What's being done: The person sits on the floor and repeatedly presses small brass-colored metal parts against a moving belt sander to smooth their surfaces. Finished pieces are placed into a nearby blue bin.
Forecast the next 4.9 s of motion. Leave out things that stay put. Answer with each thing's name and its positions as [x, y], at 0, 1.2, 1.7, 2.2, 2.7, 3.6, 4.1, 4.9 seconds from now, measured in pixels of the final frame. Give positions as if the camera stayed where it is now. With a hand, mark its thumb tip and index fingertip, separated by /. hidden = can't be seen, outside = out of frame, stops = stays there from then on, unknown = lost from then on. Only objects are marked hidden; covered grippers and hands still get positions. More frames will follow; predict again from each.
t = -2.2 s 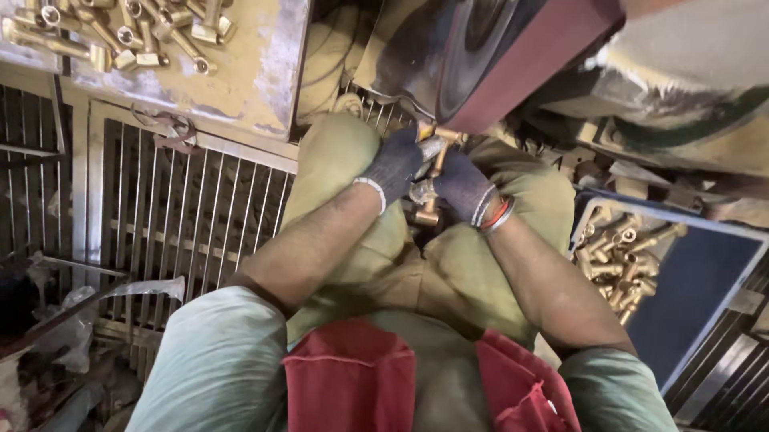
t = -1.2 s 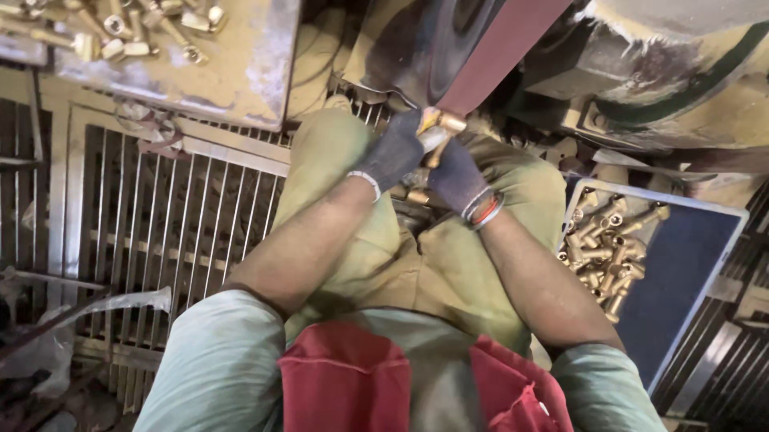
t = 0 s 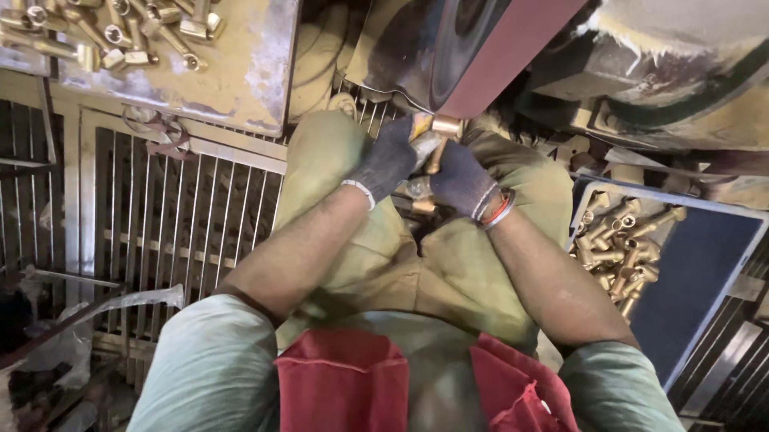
brass pipe fitting: [435, 164] [471, 173] [439, 158] [439, 159] [433, 161] [441, 153] [442, 149] [454, 194]
left hand: [433, 136]/[435, 122] [477, 188]/[487, 149] [443, 126]/[447, 129] [444, 130]/[443, 127] [433, 132]/[438, 117] [437, 127]/[439, 135] [446, 135]/[443, 121] [446, 183]/[467, 155]
right hand: [412, 185]/[410, 160] [443, 184]/[437, 159] [417, 177]/[409, 160] [424, 171]/[419, 155] [413, 178]/[410, 153] [416, 162]/[412, 160] [415, 172]/[427, 147] [428, 233]/[430, 214]

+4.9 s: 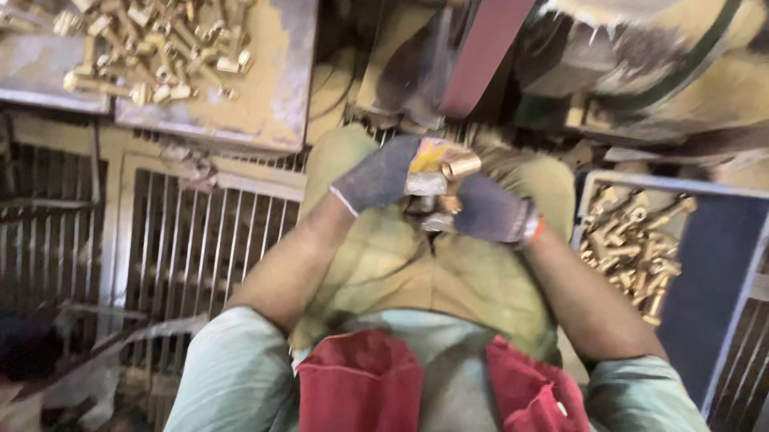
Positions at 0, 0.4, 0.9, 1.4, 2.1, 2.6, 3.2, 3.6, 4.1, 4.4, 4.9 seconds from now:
brass pipe fitting: [452, 190] [522, 242] [491, 120] [482, 114] [487, 140] [508, 127] [477, 115] [474, 131] [521, 213] [476, 252] [522, 202]
left hand: [443, 179]/[461, 152] [453, 234]/[475, 190] [446, 147]/[444, 141] [440, 127]/[442, 129] [440, 149]/[440, 121] [452, 142]/[457, 151] [444, 130]/[445, 127] [435, 126]/[436, 121] [446, 213]/[459, 158] [451, 197]/[484, 190] [443, 202]/[460, 170]
right hand: [430, 229]/[431, 212] [506, 252]/[494, 228] [471, 123]/[469, 116] [480, 100]/[469, 119] [503, 135]/[478, 136] [485, 128]/[476, 131] [477, 102]/[468, 113] [480, 103]/[466, 106] [493, 216]/[494, 181] [476, 251]/[437, 219] [521, 207]/[506, 186]

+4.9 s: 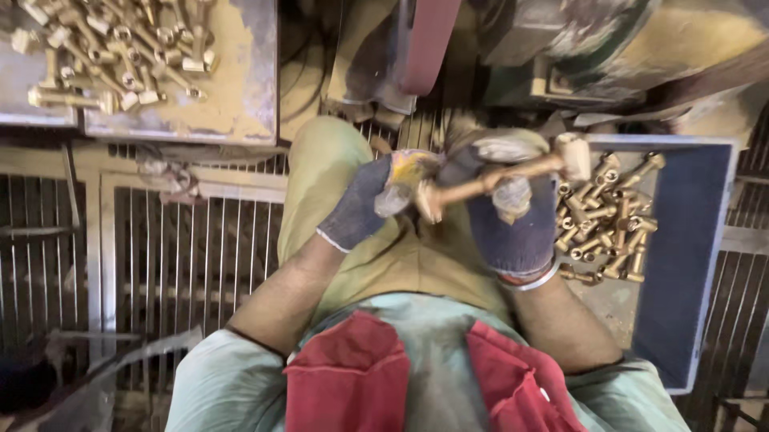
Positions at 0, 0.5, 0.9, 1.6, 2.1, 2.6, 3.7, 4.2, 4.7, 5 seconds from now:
brass pipe fitting: [499, 179] [484, 112] [451, 105] [447, 118] [506, 157] [453, 100] [478, 150] [185, 43] hidden hidden
left hand: [422, 186]/[438, 153] [432, 136]/[433, 107] [422, 114]/[424, 119] [416, 116]/[434, 124] [426, 154]/[441, 149] [423, 120]/[425, 120] [412, 174]/[425, 120] [202, 56]/[234, 65] [284, 116]/[284, 106] [289, 135]/[291, 126]
right hand: [497, 184]/[482, 164] [473, 99]/[457, 110] [451, 82]/[445, 94] [463, 112]/[453, 116] [496, 150]/[480, 145] [460, 72]/[447, 82] [496, 156]/[454, 135] [508, 171]/[507, 150] [503, 215]/[507, 196] [532, 266]/[538, 246]

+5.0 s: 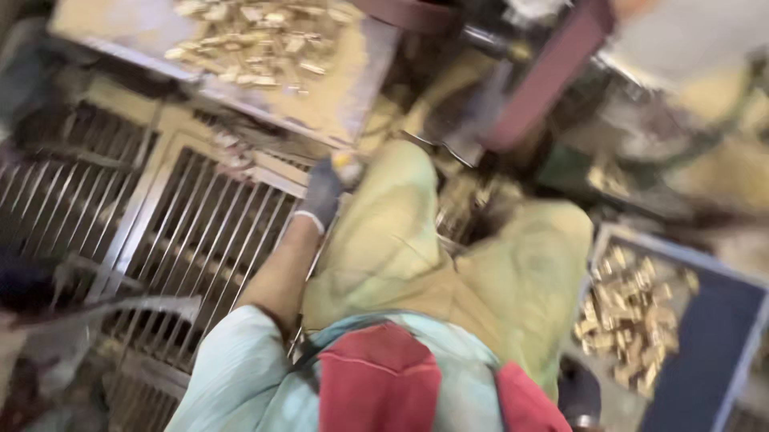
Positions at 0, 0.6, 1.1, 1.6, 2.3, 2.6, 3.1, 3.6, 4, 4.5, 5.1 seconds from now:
brass pipe fitting: hidden [678, 353] [572, 250] [489, 194] [482, 199] [507, 197] [487, 207] [487, 199] [492, 195] [479, 214] [490, 193]
left hand: [347, 166]/[350, 158] [338, 126]/[357, 125] [539, 231]/[549, 204] [501, 179]/[499, 161] [500, 177]/[499, 170] [506, 191]/[519, 168] [491, 185]/[492, 183] [487, 172]/[492, 172] [492, 182]/[497, 172] [482, 185]/[480, 189] [487, 174]/[487, 161]
right hand: [547, 348]/[557, 329] [689, 353]/[685, 339] [553, 272]/[539, 248] [467, 201]/[470, 180] [464, 211]/[466, 201] [478, 216]/[487, 204] [464, 216]/[466, 194] [477, 197]/[470, 188] [468, 207]/[475, 189] [473, 206]/[468, 191] [464, 215]/[465, 194]

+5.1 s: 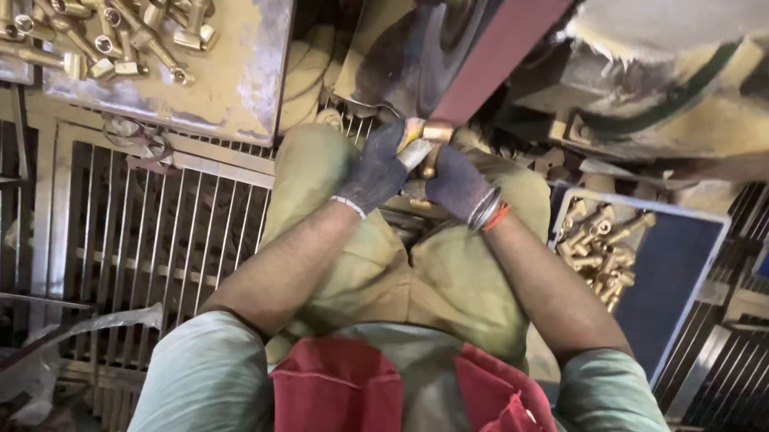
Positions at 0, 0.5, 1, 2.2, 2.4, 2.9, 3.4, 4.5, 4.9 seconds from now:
brass pipe fitting: [430, 163] [409, 166] [405, 163] [424, 174] [420, 172] [416, 156] [414, 165] [413, 151] [411, 165]
left hand: [425, 142]/[424, 125] [409, 133]/[416, 140] [412, 139]/[416, 134] [438, 163]/[439, 142] [417, 147]/[427, 135] [406, 129]/[409, 135] [419, 142]/[428, 134] [411, 134]/[415, 125] [416, 134]/[417, 138]
right hand: [404, 190]/[403, 166] [394, 165]/[388, 154] [377, 179]/[384, 143] [405, 178]/[409, 153] [398, 194]/[400, 171] [396, 164]/[392, 159] [395, 177]/[402, 150] [411, 161]/[415, 143] [399, 178]/[397, 162]

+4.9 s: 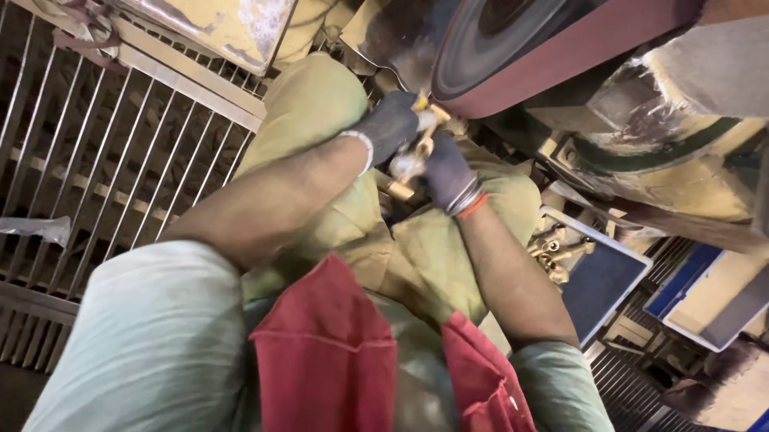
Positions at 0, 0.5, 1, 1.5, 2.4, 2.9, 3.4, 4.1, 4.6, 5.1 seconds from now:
brass pipe fitting: [421, 149] [501, 181] [487, 218] [444, 149] [432, 145] [440, 151] [437, 149] [442, 158] [446, 159] [484, 203]
left hand: [435, 118]/[432, 122] [512, 207]/[527, 180] [488, 207]/[506, 184] [456, 128]/[462, 119] [446, 116]/[448, 115] [451, 130]/[461, 123] [441, 117]/[445, 118] [447, 131]/[449, 123] [458, 127]/[461, 120] [510, 237]/[509, 190]
right hand: [406, 159]/[409, 141] [448, 183]/[466, 151] [451, 239]/[464, 189] [416, 165]/[419, 140] [417, 147]/[425, 125] [411, 160]/[421, 132] [434, 144]/[427, 131] [426, 172]/[428, 148] [428, 166]/[432, 148] [447, 214]/[452, 178]

